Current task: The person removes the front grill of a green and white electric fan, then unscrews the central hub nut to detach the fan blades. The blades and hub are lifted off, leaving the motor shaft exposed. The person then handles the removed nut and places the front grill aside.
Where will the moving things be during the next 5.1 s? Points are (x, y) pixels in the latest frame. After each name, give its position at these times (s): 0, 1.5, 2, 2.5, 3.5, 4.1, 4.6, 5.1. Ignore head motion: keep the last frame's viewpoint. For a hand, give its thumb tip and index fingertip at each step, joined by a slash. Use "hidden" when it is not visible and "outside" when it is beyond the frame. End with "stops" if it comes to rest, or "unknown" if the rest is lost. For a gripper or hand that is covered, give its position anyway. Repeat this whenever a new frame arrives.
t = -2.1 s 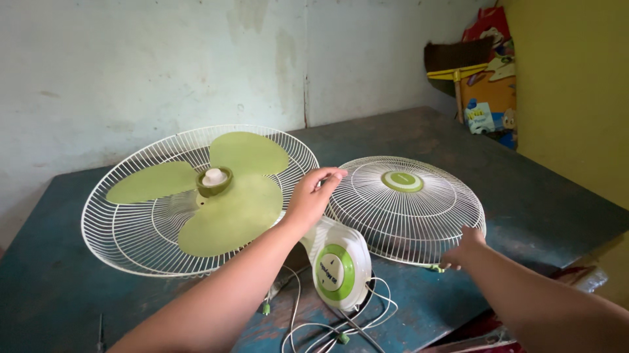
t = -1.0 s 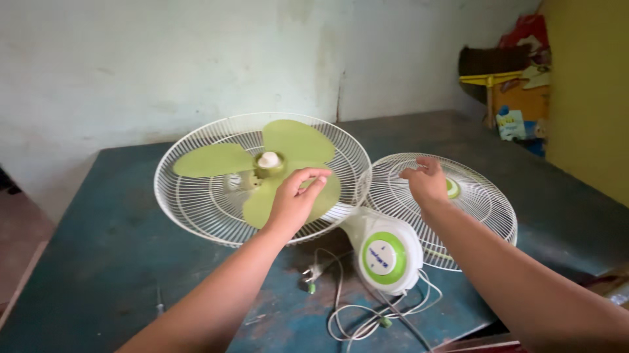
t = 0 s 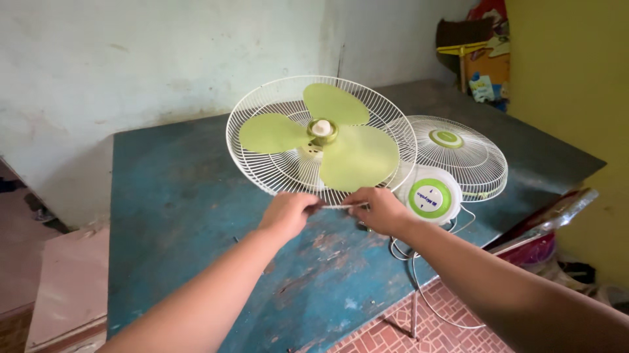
white fan body with rear wire grill: (321, 143) (327, 165) (322, 165) (312, 161) stops
green three-blade fan propeller: (321, 132) (325, 165) (320, 165) (305, 159) (305, 159) (305, 159) (316, 166) (316, 165)
white plastic hub nut: (321, 127) (325, 164) (320, 164) (305, 158) (305, 158) (305, 158) (316, 165) (314, 163)
left hand: (311, 211)/(323, 205) (325, 265)/(330, 263) (329, 256)/(332, 248) (305, 233)/(309, 223) (280, 244)/(286, 227) (297, 195)/(293, 164) (299, 182)/(298, 157) (308, 175)/(304, 170)
right hand: (352, 212)/(345, 203) (366, 262)/(356, 246) (364, 250)/(359, 241) (360, 216)/(359, 207) (335, 224)/(325, 205) (331, 178)/(324, 162) (321, 178)/(324, 164) (321, 178)/(322, 159)

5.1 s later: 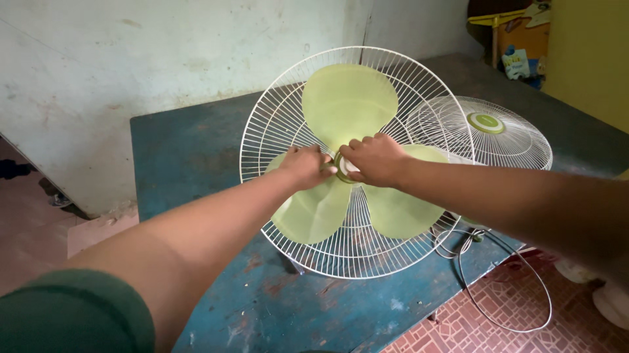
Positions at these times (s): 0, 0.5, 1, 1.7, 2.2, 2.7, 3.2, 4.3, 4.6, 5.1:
left hand: (335, 172)/(328, 165) (339, 163)/(329, 169) (341, 162)/(328, 168) (339, 167)/(327, 171) (334, 172)/(321, 168) (340, 144)/(335, 128) (334, 167)/(322, 164) (338, 183)/(326, 177) (342, 177)/(327, 175) (350, 189)/(338, 183)
right hand: (352, 177)/(353, 155) (349, 174)/(353, 156) (343, 176)/(357, 163) (347, 177)/(345, 154) (351, 174)/(348, 157) (364, 175)/(345, 165) (359, 176)/(341, 164) (360, 183)/(354, 157) (422, 193)/(456, 148) (432, 198)/(464, 155)

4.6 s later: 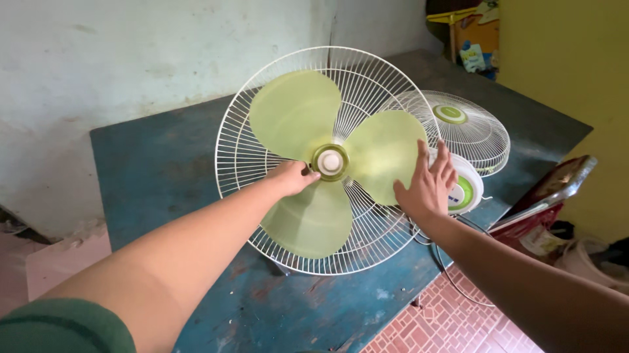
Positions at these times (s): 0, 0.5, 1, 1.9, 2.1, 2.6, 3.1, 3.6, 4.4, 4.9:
green three-blade fan propeller: (330, 162) (335, 161) (344, 162) (346, 168) stops
white plastic hub nut: (331, 161) (335, 160) (345, 162) (351, 167) stops
left hand: (320, 175)/(305, 174) (329, 185)/(317, 181) (346, 216)/(335, 200) (334, 155)/(335, 150) (331, 155)/(335, 155) stops
right hand: (397, 184)/(425, 139) (407, 189)/(433, 146) (410, 178)/(421, 135) (352, 178)/(362, 151) (346, 178)/(357, 156) (341, 170)/(354, 162) (349, 179)/(346, 158) (350, 178)/(348, 158) (344, 186)/(359, 178) (350, 174)/(346, 160)

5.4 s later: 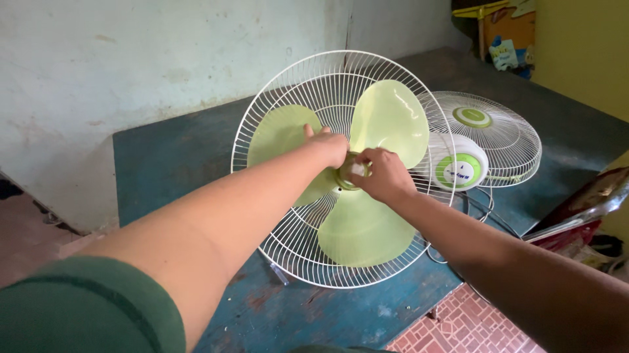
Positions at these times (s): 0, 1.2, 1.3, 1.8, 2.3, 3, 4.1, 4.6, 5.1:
left hand: (336, 160)/(347, 154) (336, 162)/(345, 157) (337, 165)/(345, 157) (336, 163)/(347, 156) (336, 161)/(348, 152) (339, 161)/(346, 161) (341, 161)/(347, 161) (341, 159)/(349, 138) (349, 190)/(347, 150)

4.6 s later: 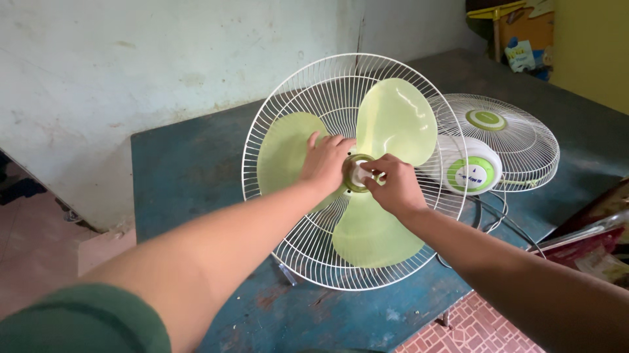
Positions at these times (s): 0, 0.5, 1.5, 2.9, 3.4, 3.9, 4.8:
left hand: (348, 160)/(356, 139) (356, 192)/(354, 151) (361, 195)/(364, 153) stops
right hand: (365, 182)/(362, 166) (367, 181)/(368, 163) (361, 181)/(375, 154) (358, 176)/(370, 165) (366, 175)/(371, 164) (363, 174)/(364, 162) (368, 175)/(365, 157)

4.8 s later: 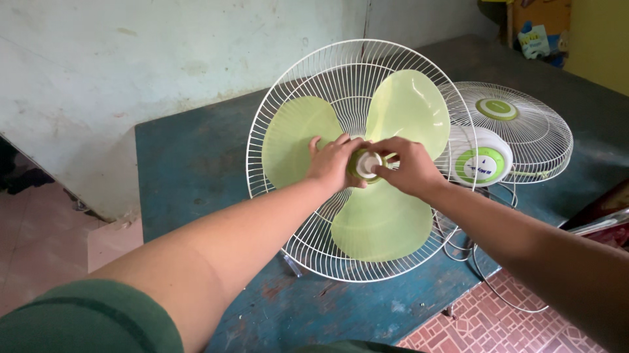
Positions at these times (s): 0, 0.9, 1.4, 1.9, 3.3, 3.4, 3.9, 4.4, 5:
right hand: (375, 168)/(372, 149) (371, 176)/(370, 149) (373, 175)/(379, 149) (372, 175)/(371, 148) (369, 174)/(371, 151) (369, 175)/(369, 157) (369, 175)/(373, 155) (367, 174)/(379, 158) (366, 167)/(388, 175)

